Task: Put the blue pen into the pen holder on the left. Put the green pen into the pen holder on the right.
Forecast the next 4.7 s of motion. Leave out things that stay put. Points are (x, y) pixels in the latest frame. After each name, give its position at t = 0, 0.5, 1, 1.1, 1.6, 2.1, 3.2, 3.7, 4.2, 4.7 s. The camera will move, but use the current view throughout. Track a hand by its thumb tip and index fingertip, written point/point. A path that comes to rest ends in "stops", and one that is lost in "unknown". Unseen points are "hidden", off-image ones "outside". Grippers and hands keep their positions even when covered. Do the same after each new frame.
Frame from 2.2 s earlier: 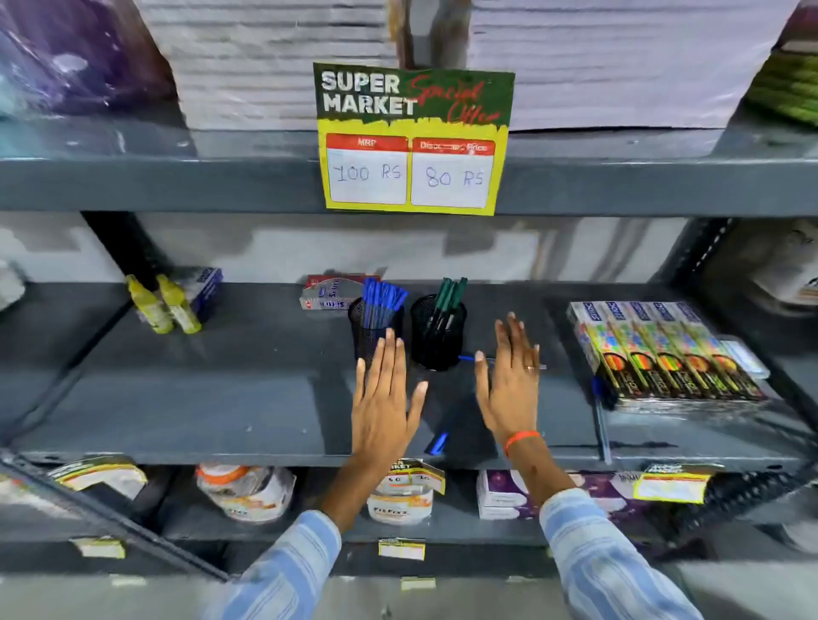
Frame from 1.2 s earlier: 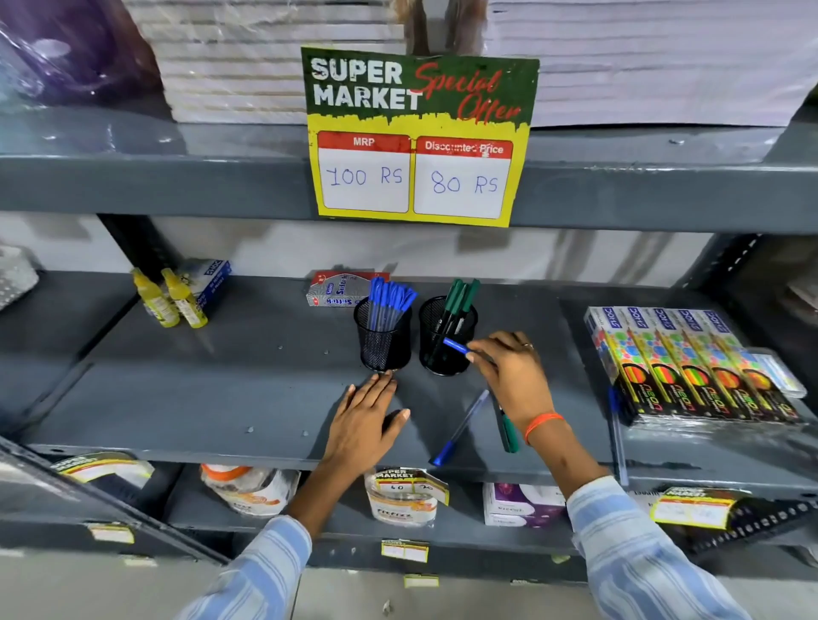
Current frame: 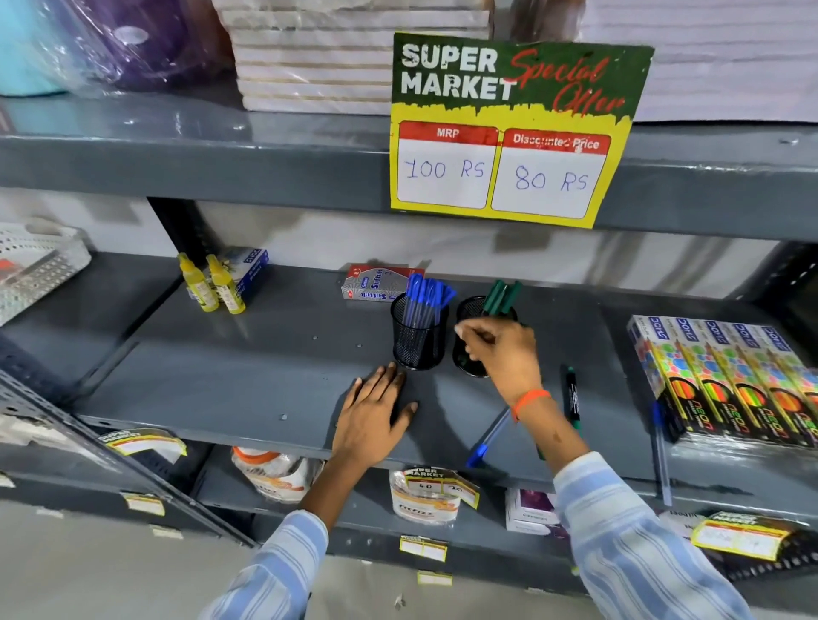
blue ballpoint pen: (492, 435) (483, 435) (449, 301) (449, 287) (438, 311) hidden hidden hidden hidden hidden
blue ballpoint pen: (661, 453) (661, 453) (661, 453) (661, 453) (661, 453) (661, 453) (600, 418) (517, 350) (434, 295) hidden
green-capped black pen: (545, 416) (545, 416) (545, 416) (545, 416) (545, 416) (545, 416) (545, 416) (545, 416) (545, 416) (524, 419)
right hand: (462, 331)/(460, 331) (487, 433)/(474, 432) (455, 302)/(456, 297) (454, 287)/(456, 283) (441, 300)/(446, 302) (511, 374)/(518, 377) (600, 420)/(611, 414) (512, 350)/(518, 353) (434, 302)/(438, 307) (479, 350)/(481, 356)

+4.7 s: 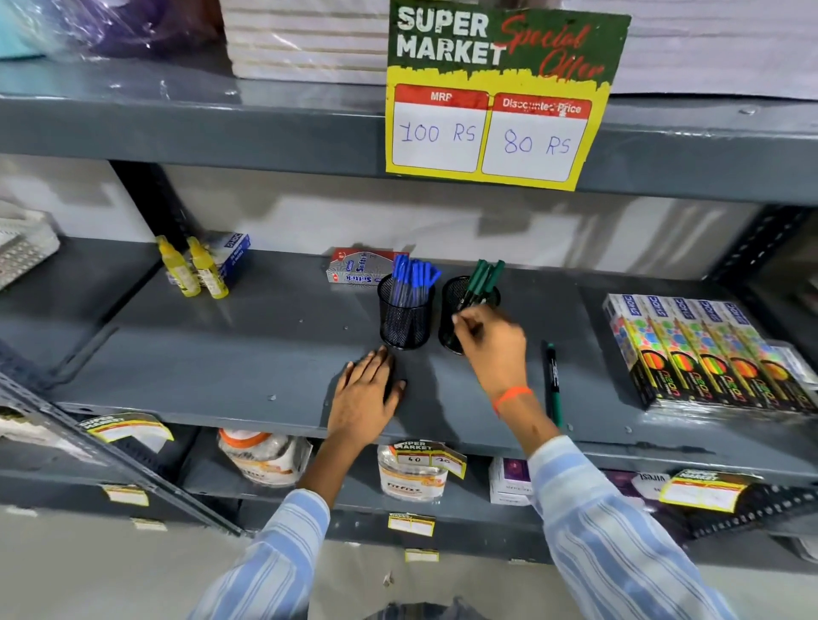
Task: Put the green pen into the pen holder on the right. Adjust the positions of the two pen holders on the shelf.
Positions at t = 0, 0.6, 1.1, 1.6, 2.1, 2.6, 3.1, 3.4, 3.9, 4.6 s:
green-capped black pen: (504, 378) (488, 385) (490, 297) (488, 295) hidden hidden hidden hidden hidden hidden
green-capped black pen: (553, 384) (553, 384) (553, 384) (553, 384) (553, 385) (529, 376) (488, 342) (525, 259) (489, 291) hidden
left hand: (401, 380)/(388, 353) (402, 380)/(388, 354) (401, 380)/(388, 357) (401, 380)/(389, 355) (402, 379)/(388, 355) (402, 380)/(388, 354) (402, 380)/(388, 354) (402, 380)/(388, 358) (402, 378)/(388, 352) (423, 344)/(376, 308)
right hand: (465, 326)/(467, 331) (496, 388)/(482, 381) (489, 304)/(494, 303) (490, 291)/(496, 303) (558, 366)/(549, 360) (538, 380)/(523, 374) (487, 348)/(489, 341) (511, 271)/(515, 274) (484, 292)/(489, 298) (442, 345)/(489, 316)

